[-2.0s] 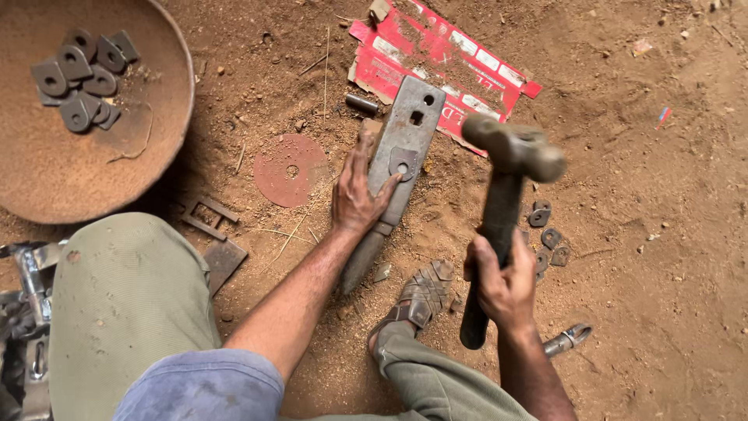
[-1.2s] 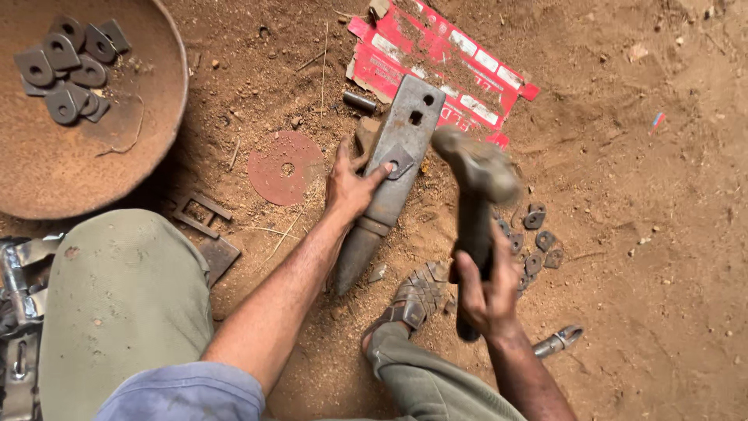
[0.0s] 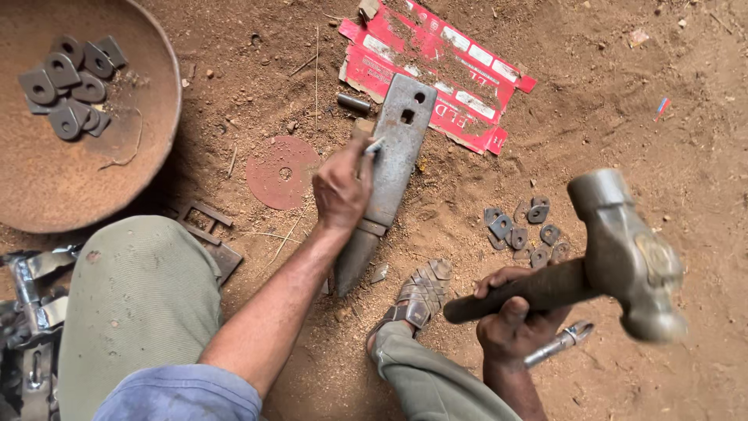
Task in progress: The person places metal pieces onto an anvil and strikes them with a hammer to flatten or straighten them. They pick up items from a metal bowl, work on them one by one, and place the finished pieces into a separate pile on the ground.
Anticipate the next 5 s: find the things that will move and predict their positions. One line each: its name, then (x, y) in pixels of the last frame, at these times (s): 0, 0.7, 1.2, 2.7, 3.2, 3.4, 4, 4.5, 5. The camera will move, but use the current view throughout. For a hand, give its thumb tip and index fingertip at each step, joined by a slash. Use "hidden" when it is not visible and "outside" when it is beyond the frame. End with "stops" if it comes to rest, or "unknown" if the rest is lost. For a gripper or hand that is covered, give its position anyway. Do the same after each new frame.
ball-peen hammer: (573, 278) (563, 244) (549, 186) (466, 278) (483, 256) (512, 236) (572, 269) (603, 195) (502, 199)
small metal plate with a hole: (373, 146) (387, 162) (391, 161) (403, 148) (395, 150) (396, 156) (396, 152) (393, 156) (391, 158)
left hand: (372, 153)/(366, 139) (387, 169)/(352, 146) (388, 167)/(346, 138) (396, 141)/(379, 113) (398, 171)/(378, 146) (390, 168)/(375, 140) (393, 158)/(370, 150) (391, 161)/(369, 150) (389, 163)/(362, 149)
right hand: (515, 302)/(558, 266) (498, 283)/(559, 251) (514, 242)/(559, 192) (453, 298)/(474, 284) (453, 319)/(462, 323) (466, 298)/(477, 296) (470, 287)/(475, 282) (509, 290)/(509, 274) (480, 283)/(481, 282)

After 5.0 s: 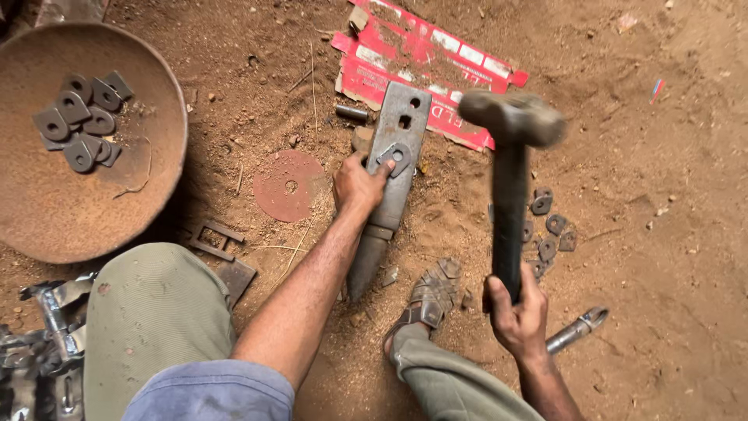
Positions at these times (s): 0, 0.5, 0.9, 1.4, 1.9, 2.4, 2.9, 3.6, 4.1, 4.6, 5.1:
ball-peen hammer: (508, 193) (512, 210) (523, 218) (476, 207) (471, 220) (460, 213) (445, 253) (457, 253) (472, 242) (457, 211) (446, 196)
small metal plate with a hole: (394, 159) (400, 159) (399, 157) (402, 157) (401, 155) (400, 156) (396, 154) (444, 184) hidden hidden hidden
rusty round metal bowl: (75, 141) (75, 141) (75, 141) (75, 141) (75, 141) (75, 141) (75, 141) (75, 141) (75, 141) (65, 128) (186, 173)
left hand: (392, 164)/(365, 152) (393, 168)/(374, 132) (390, 163)/(358, 131) (391, 164)/(355, 134) (391, 162)/(359, 136) (392, 162)/(355, 134) (390, 168)/(374, 143) (456, 186)/(453, 174) (184, 55)/(180, 56) (165, 167)/(153, 173) (240, 245)/(222, 247)
right hand: (491, 279)/(492, 277) (494, 294)/(491, 293) (500, 302)/(497, 297) (478, 279)/(482, 279) (476, 295)/(482, 290) (469, 281)/(475, 281) (461, 310)/(476, 295) (465, 316)/(482, 297) (468, 276)/(482, 275) (492, 234)/(502, 209) (470, 216)/(480, 192)

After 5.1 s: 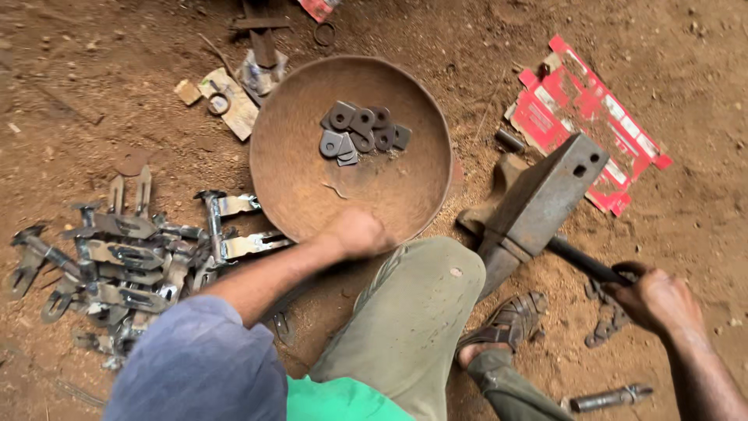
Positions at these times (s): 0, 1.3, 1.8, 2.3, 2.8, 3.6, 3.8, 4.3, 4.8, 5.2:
ball-peen hammer: (581, 260) (566, 275) (584, 289) (588, 274) (580, 276) (577, 280) (559, 280) (747, 345) (660, 274) outside
small metal plate with a hole: hidden (511, 197) (525, 238) (535, 221) (535, 221) (535, 221) (541, 209) (534, 206) (526, 212) (531, 215)
rusty round metal bowl: (351, 158) (308, 134) stops
left hand: (387, 235)/(368, 231) (478, 166)/(477, 166) (493, 210)/(491, 204) (478, 195)/(449, 171) (443, 194)/(408, 190) (514, 206)/(518, 203) (519, 209)/(495, 184) (525, 211)/(497, 192) (523, 213)/(494, 195) (519, 220)/(524, 198)
right hand: (606, 285)/(616, 267) (574, 271)/(597, 263) (578, 284)/(625, 269) (613, 285)/(617, 282) (601, 309)/(610, 289) (596, 320)/(604, 302) (579, 324)/(586, 307) (623, 384)/(623, 368) (612, 341)/(602, 343) (675, 415)/(657, 384)

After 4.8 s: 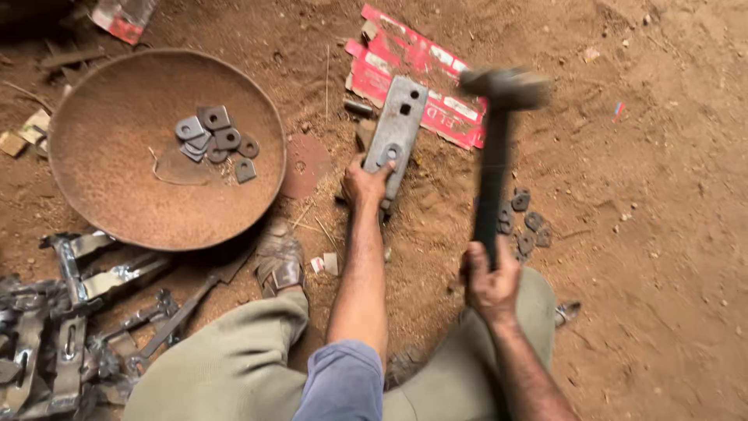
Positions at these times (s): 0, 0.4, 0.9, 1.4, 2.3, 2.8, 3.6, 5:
ball-peen hammer: (494, 170) (626, 214) (633, 214) (496, 174) (480, 170) (499, 177) (532, 236) (480, 208)
left hand: (393, 160)/(365, 151) (391, 167)/(386, 144) (390, 163)/(369, 152) (391, 161)/(374, 153) (394, 160)/(370, 155) (397, 164)/(371, 156) (381, 157)/(380, 144) (398, 158)/(369, 139)
right hand: (473, 246)/(471, 251) (521, 288)/(511, 268) (495, 280)/(494, 257) (478, 244)/(477, 246) (453, 209)/(457, 200) (473, 202)/(475, 208) (488, 264)/(488, 254) (469, 217)/(467, 226)

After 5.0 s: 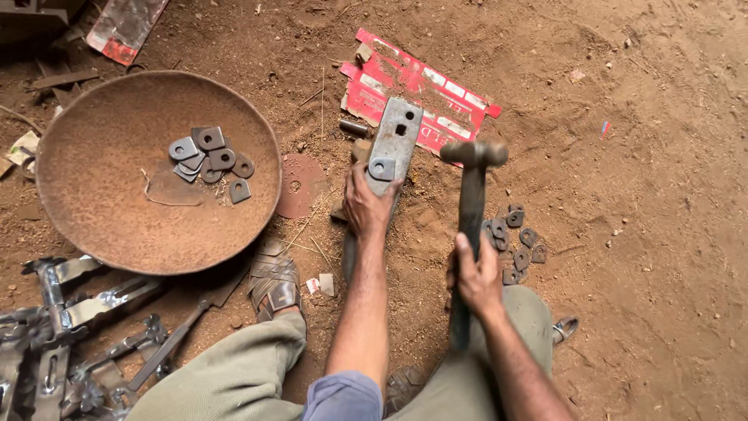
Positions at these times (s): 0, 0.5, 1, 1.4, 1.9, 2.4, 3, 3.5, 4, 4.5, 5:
ball-peen hammer: (470, 228) (485, 218) (482, 209) (475, 233) (434, 208) (505, 207) (554, 205) (533, 189) (462, 203) (447, 253) (444, 265)
small metal plate with a hole: (382, 170) (390, 168) (390, 168) (390, 171) (385, 166) (388, 172) (389, 173) (390, 175) (392, 173) (382, 154) (384, 160)
left hand: (389, 178)/(360, 160) (389, 178)/(359, 153) (384, 174)/(360, 154) (390, 183)/(374, 157) (386, 174)/(359, 159) (393, 181)/(368, 160) (389, 178)/(367, 160) (391, 182)/(351, 153) (391, 180)/(353, 155) (376, 170)/(365, 156) (378, 156)/(371, 143)
right hand: (460, 237)/(458, 245) (466, 255)/(462, 248) (467, 225)/(465, 234) (466, 249)/(462, 255) (426, 216)/(434, 209) (491, 235)/(480, 238) (484, 247)/(479, 236) (507, 233)/(492, 227) (456, 211)/(457, 226) (440, 259)/(446, 256) (429, 294)/(439, 297)

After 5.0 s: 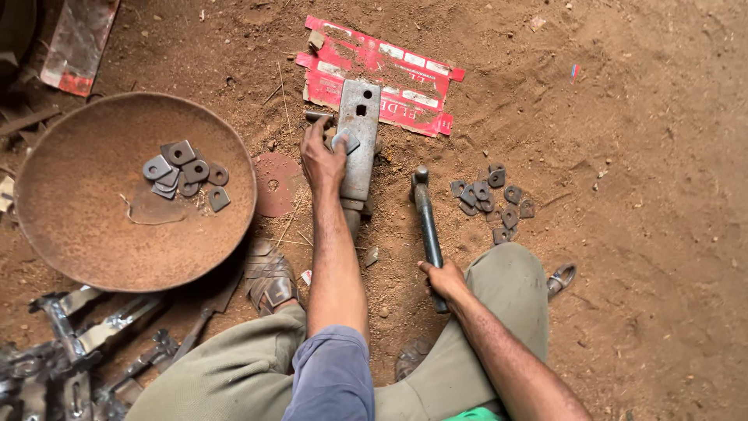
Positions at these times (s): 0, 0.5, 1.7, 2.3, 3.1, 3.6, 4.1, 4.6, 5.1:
ball-peen hammer: (429, 234) (427, 231) (425, 155) (410, 216) (424, 168) (420, 205) (410, 195) (405, 188) (412, 202)
small metal plate with a hole: (346, 141) (351, 147) (345, 145) (339, 143) (339, 146) (328, 141) (390, 115) (363, 139) hidden
left hand: (339, 138)/(330, 127) (335, 141)/(339, 136) (353, 156)/(319, 142) (342, 154)/(312, 136) (339, 157)/(318, 143) (333, 150)/(312, 142) (392, 109)/(382, 97) (385, 138)/(370, 127) (136, 181)/(121, 162)
right hand: (419, 264)/(430, 266) (419, 262)/(434, 259) (429, 228)/(436, 220) (420, 260)/(432, 262) (415, 235)/(420, 231) (426, 258)/(435, 252) (425, 214)/(434, 198) (427, 191)/(429, 188) (418, 182)/(413, 169)

